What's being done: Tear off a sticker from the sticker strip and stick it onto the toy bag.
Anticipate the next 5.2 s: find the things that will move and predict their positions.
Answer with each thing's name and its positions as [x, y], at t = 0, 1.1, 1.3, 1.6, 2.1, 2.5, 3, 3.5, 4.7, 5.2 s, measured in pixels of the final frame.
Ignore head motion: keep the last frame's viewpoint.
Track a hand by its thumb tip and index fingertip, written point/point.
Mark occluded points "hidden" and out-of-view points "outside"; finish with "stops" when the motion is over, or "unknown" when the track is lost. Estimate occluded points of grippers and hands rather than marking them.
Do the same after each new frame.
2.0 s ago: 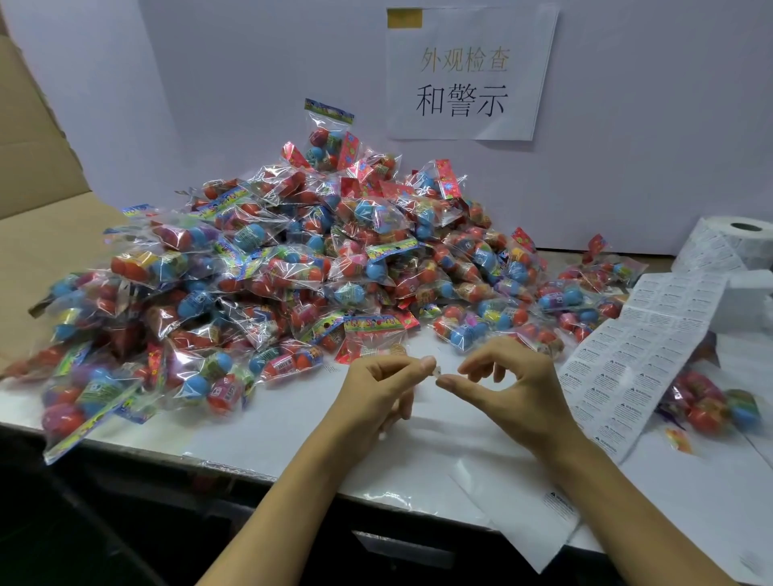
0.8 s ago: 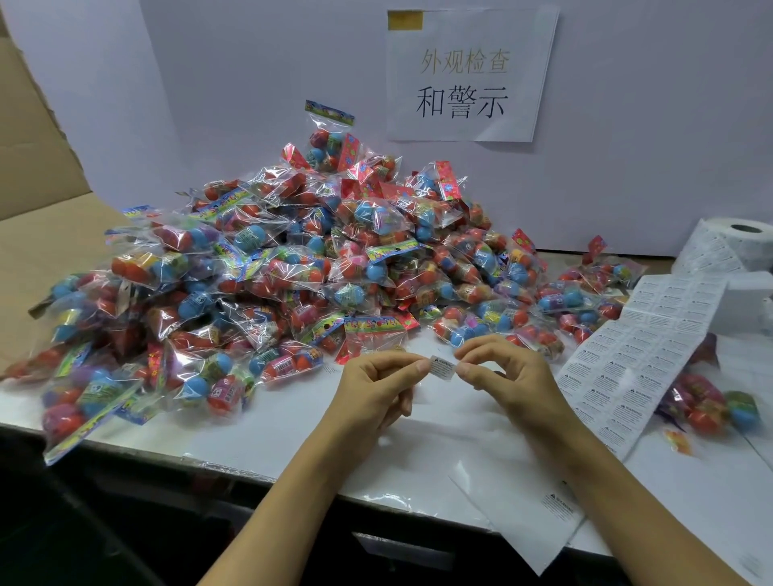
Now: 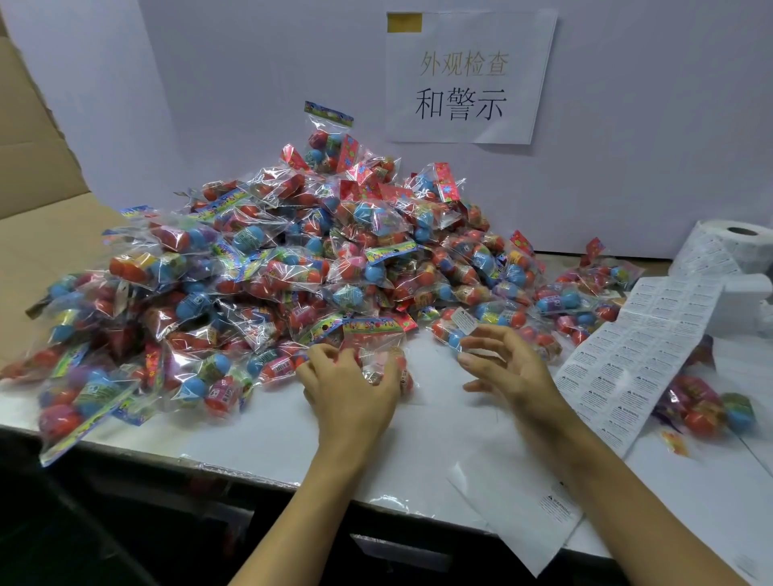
small white warning sticker: [464, 321] [486, 318] [493, 316] [508, 313] [469, 343] [440, 374] [439, 379] [440, 378] [441, 371] [438, 373]
clear bag of red toy eggs: [377, 356] [427, 380] [432, 382] [437, 370] [411, 338] stops
left hand: [386, 355]/[363, 359] [422, 362]/[424, 360] [426, 360]/[429, 358] [448, 400]/[435, 358] [427, 373]/[398, 328] [431, 374]/[406, 322] [431, 376]/[408, 324] [432, 373]/[407, 326] [438, 379]/[406, 322] [436, 383]/[408, 324]
right hand: [463, 358]/[466, 331] [448, 364]/[482, 322] [452, 368]/[493, 322] [464, 359]/[509, 318] [483, 350]/[476, 359] [447, 371]/[455, 384] [445, 373]/[452, 386] [446, 373]/[453, 386] [456, 351]/[456, 369] [443, 363]/[442, 378]

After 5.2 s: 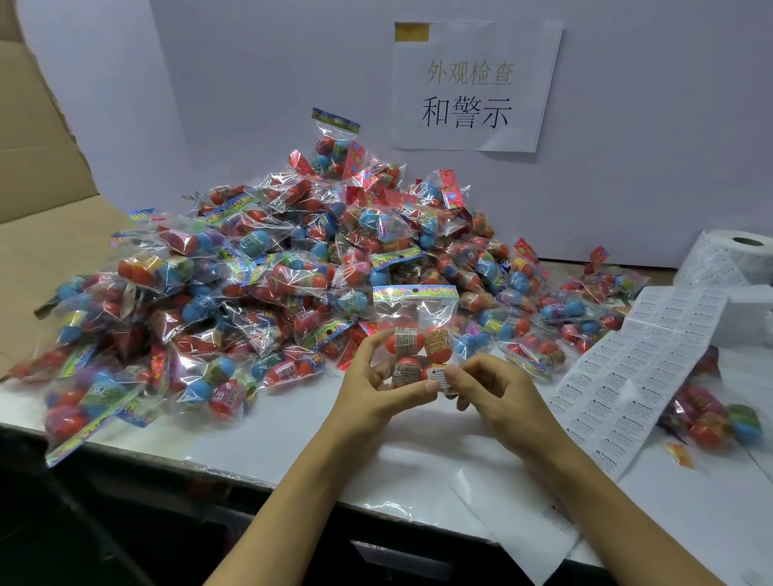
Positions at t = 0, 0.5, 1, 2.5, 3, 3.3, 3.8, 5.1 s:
small white warning sticker: [442, 379] [442, 377] [436, 376] [443, 383] [437, 375] [436, 372] [444, 380] [447, 417]
clear bag of red toy eggs: [417, 341] [422, 337] [410, 340] [419, 342] [413, 339] [412, 339] [421, 344] [432, 369]
left hand: [440, 390]/[412, 330] [436, 391]/[417, 341] [430, 369]/[406, 342] [440, 380]/[418, 340] [432, 368]/[414, 338] [425, 367]/[408, 341] [444, 386]/[419, 344] [425, 361]/[414, 360]

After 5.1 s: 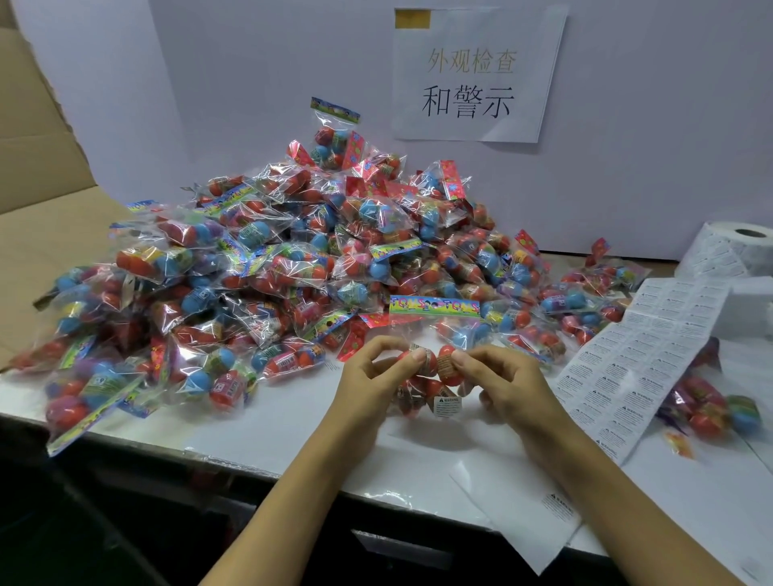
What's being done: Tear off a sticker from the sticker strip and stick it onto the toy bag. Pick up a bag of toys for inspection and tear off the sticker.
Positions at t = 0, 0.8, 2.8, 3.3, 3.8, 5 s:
small white warning sticker: [447, 407] [445, 370] [713, 526] outside outside hidden
clear bag of red toy eggs: [432, 360] [457, 327] [726, 469] outside outside hidden
clear bag of red and blue toy eggs: [465, 332] [465, 332] [465, 332] [465, 332] [465, 332] [437, 311]
right hand: [458, 353]/[447, 365] [473, 342]/[459, 345] [752, 491]/[750, 476] outside [486, 379]/[480, 376] [471, 317]/[468, 314]

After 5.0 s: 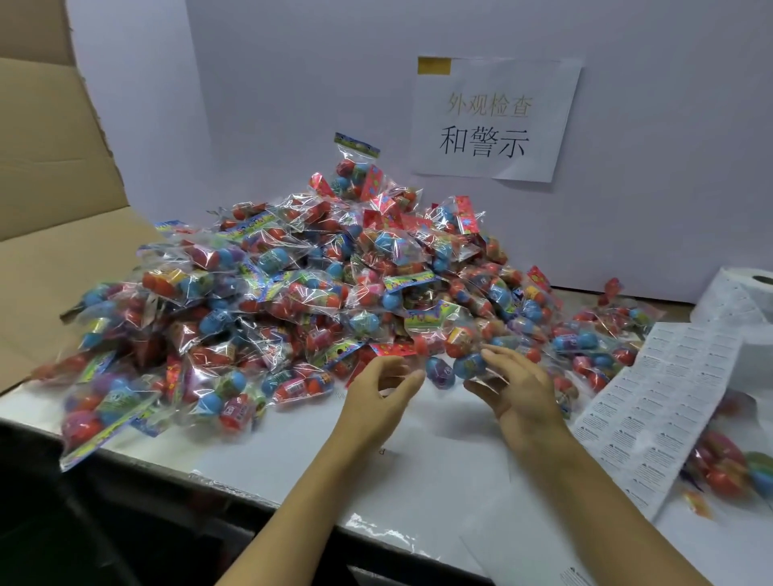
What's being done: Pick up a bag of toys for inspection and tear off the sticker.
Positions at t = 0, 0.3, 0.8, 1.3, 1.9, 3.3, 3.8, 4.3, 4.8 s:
clear bag of red and blue toy eggs: [447, 346] [416, 366] [437, 405] [426, 400] [427, 409] [423, 397] [413, 405] [429, 382] [421, 373]
left hand: [418, 371]/[412, 363] [407, 358]/[413, 364] [411, 364]/[419, 374] [402, 356]/[411, 372] [412, 369]/[419, 381] [425, 383]/[419, 371] [418, 380]/[416, 377] [416, 373]/[420, 369] [410, 368]/[409, 362]
right hand: [481, 354]/[477, 350] [450, 384]/[436, 371] [441, 367]/[440, 370] [454, 361]/[447, 364] [433, 378]/[425, 381] [431, 383]/[430, 387] [418, 389]/[413, 388] [442, 370]/[439, 370] [439, 379]/[439, 364]

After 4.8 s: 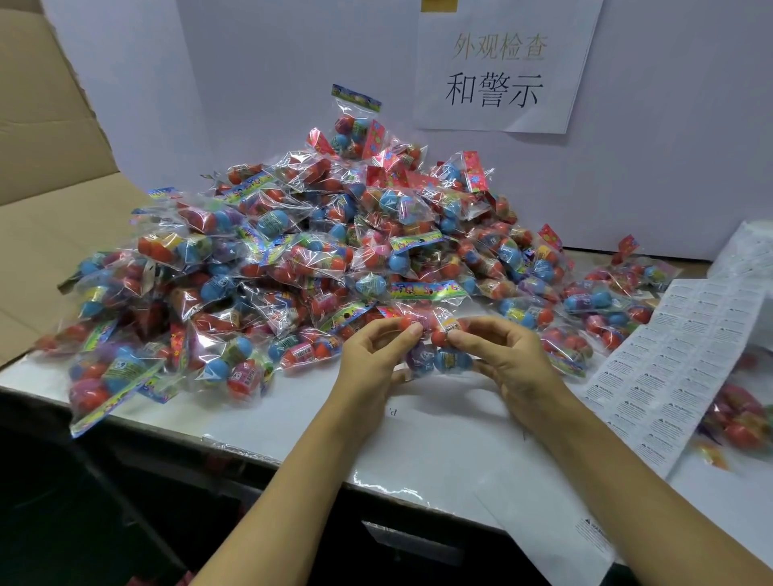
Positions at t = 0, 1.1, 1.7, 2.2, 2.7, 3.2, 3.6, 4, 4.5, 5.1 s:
clear bag of red and blue toy eggs: [432, 333] [452, 315] [447, 316] [436, 310] [436, 312] [430, 326] [444, 356] [458, 364] [446, 372] [429, 383]
left hand: [421, 328]/[419, 324] [422, 335]/[424, 325] [423, 329]/[421, 320] [420, 329]/[417, 316] [415, 324]/[413, 313] [410, 321]/[395, 307] [408, 319]/[400, 303] [441, 348]/[433, 327] [425, 319]/[432, 329] [425, 338]/[424, 343]
right hand: [452, 338]/[451, 324] [449, 344]/[452, 320] [458, 334]/[449, 323] [452, 333]/[446, 322] [453, 329]/[446, 319] [459, 320]/[445, 336] [458, 315]/[457, 337] [478, 300]/[449, 335] [457, 327]/[446, 327] [450, 333]/[447, 348]

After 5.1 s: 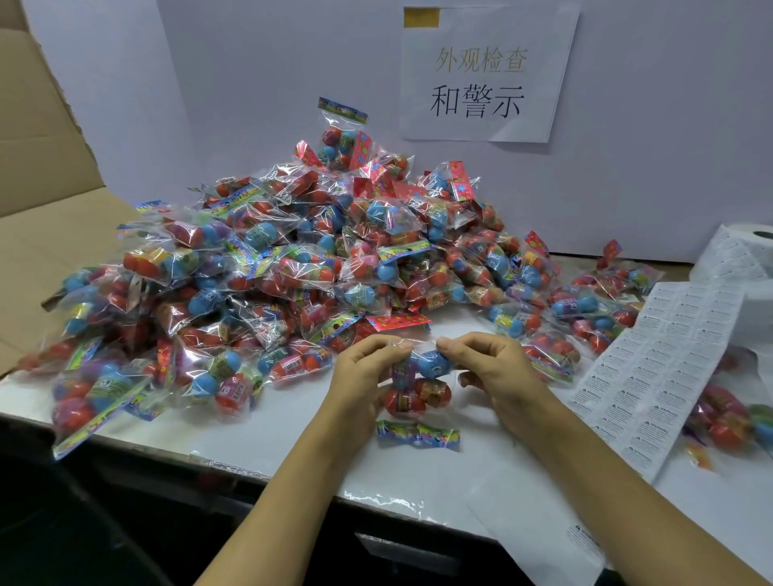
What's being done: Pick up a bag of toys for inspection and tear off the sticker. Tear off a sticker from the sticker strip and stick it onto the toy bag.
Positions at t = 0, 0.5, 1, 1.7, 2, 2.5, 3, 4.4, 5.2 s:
clear bag of red and blue toy eggs: [418, 393] [428, 391] [428, 386] [412, 365] [439, 340] [440, 356] [438, 337] [415, 353] [415, 353]
left hand: [414, 347]/[413, 353] [402, 334]/[412, 340] [390, 333]/[400, 347] [396, 326]/[395, 349] [385, 326]/[409, 337] [413, 346]/[403, 336] [429, 354]/[419, 347] [528, 441]/[501, 420] [533, 485]/[507, 429]
right hand: [438, 342]/[435, 357] [441, 335]/[440, 352] [444, 332]/[443, 349] [440, 332]/[458, 322] [420, 362]/[421, 337] [429, 350]/[441, 328] [458, 314]/[462, 307] [494, 322]/[489, 313] [498, 361]/[472, 353]

